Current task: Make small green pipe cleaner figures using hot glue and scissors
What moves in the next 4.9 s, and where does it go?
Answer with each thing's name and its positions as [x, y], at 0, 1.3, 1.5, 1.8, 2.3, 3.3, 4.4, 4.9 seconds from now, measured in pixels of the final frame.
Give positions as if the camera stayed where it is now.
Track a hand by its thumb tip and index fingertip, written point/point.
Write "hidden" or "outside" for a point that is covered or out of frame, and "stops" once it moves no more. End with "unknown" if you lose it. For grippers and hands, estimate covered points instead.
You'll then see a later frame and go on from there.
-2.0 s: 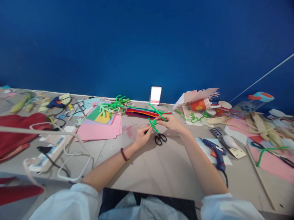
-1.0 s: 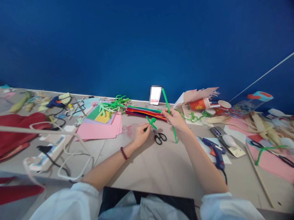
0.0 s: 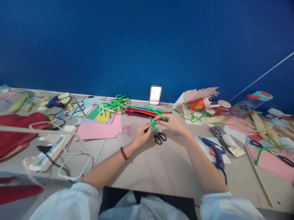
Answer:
small green pipe cleaner figure: [153, 124] [152, 122] [153, 123] [153, 127] [153, 129] [152, 131] [150, 130] [150, 129]
long green pipe cleaner: [166, 120] [162, 121] [161, 122] [163, 120] [164, 120] [158, 124] [162, 122] [162, 122]
left hand: [152, 127]/[155, 129] [152, 125]/[153, 129] [153, 126]/[154, 129] [148, 121]/[152, 121] [151, 124]/[152, 120] [152, 125]/[150, 123] [151, 124]/[149, 122] [148, 121]/[150, 119]

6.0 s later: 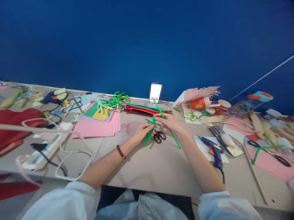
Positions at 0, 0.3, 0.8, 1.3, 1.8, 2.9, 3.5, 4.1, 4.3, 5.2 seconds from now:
long green pipe cleaner: [166, 122] [165, 123] [165, 123] [163, 122] [162, 122] [161, 123] [160, 123] [164, 119] [164, 119] [159, 120]
left hand: [155, 126]/[156, 128] [155, 126]/[156, 129] [154, 125]/[155, 128] [153, 124]/[153, 129] [153, 128]/[154, 124] [153, 128]/[155, 128] [155, 127]/[153, 128] [155, 125]/[151, 127] [154, 125]/[151, 127] [151, 122]/[149, 125]
right hand: [155, 118]/[154, 117] [153, 122]/[153, 120] [154, 119]/[154, 119] [152, 121]/[152, 121] [157, 124]/[155, 124] [156, 125]/[155, 125] [156, 125]/[156, 126] [155, 122]/[154, 121] [156, 121]/[154, 120] [154, 121]/[151, 120]

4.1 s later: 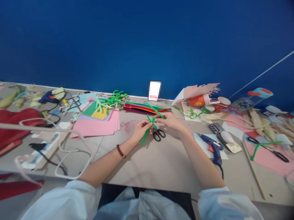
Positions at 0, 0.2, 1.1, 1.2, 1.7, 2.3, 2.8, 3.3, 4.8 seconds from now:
left hand: [154, 123]/[151, 125] [153, 123]/[151, 125] [150, 120]/[148, 124] [150, 120]/[149, 124] [149, 120]/[147, 124] [150, 120]/[150, 123] [150, 121]/[149, 124] [148, 120]/[148, 124] [154, 124]/[154, 126]
right hand: [154, 120]/[153, 119] [155, 119]/[153, 118] [153, 120]/[150, 118] [153, 119]/[150, 118] [152, 117]/[150, 113] [152, 119]/[150, 117] [151, 120]/[150, 118] [151, 118]/[149, 115] [153, 121]/[154, 123]

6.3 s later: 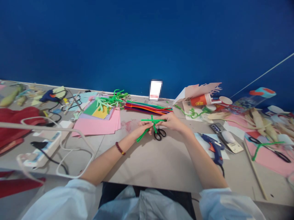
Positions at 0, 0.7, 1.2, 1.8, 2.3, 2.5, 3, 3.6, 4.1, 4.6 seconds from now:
long green pipe cleaner: [164, 120] [167, 114] [164, 117] [162, 119] stops
left hand: [155, 124]/[153, 129] [152, 120]/[153, 122] [154, 121]/[153, 124] [152, 121]/[151, 123] [151, 123]/[151, 124] [151, 123]/[150, 124] [154, 123]/[151, 120] [151, 122]/[149, 122] stops
right hand: [157, 124]/[152, 122] [161, 111]/[157, 116] [155, 119]/[153, 118] [153, 119]/[151, 118] [152, 120]/[150, 119] [152, 120]/[150, 118] [154, 117]/[153, 117] [153, 117]/[152, 117] stops

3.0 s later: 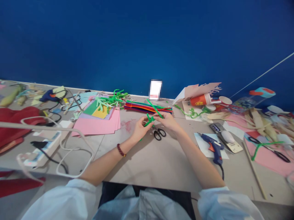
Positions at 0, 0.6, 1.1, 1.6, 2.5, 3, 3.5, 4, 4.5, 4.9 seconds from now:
left hand: [154, 123]/[151, 120] [151, 122]/[149, 121] [151, 122]/[150, 121] [150, 122]/[149, 122] [152, 122]/[151, 122] [153, 122]/[152, 124] [155, 124]/[153, 127] [156, 126]/[153, 129] [156, 125]/[153, 128] [151, 120]/[150, 120]
right hand: [154, 117]/[153, 117] [152, 117]/[152, 117] [152, 118]/[152, 117] [152, 118]/[152, 118] [155, 113]/[152, 117] [157, 113]/[155, 116] [155, 122]/[153, 121] [159, 127]/[154, 123] [158, 125]/[154, 120] [163, 111]/[161, 114]

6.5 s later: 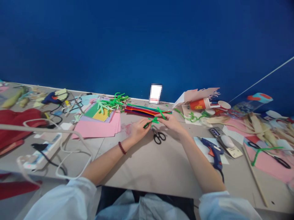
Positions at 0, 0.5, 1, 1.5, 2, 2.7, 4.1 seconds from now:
left hand: [151, 124]/[153, 121] [150, 125]/[152, 123] [149, 124]/[151, 122] [150, 125]/[151, 126] stops
right hand: [158, 119]/[155, 117] [158, 121]/[154, 118] [157, 122]/[154, 118] [156, 122]/[154, 120] [155, 122]/[153, 119] [157, 124]/[154, 123] [160, 116]/[160, 121]

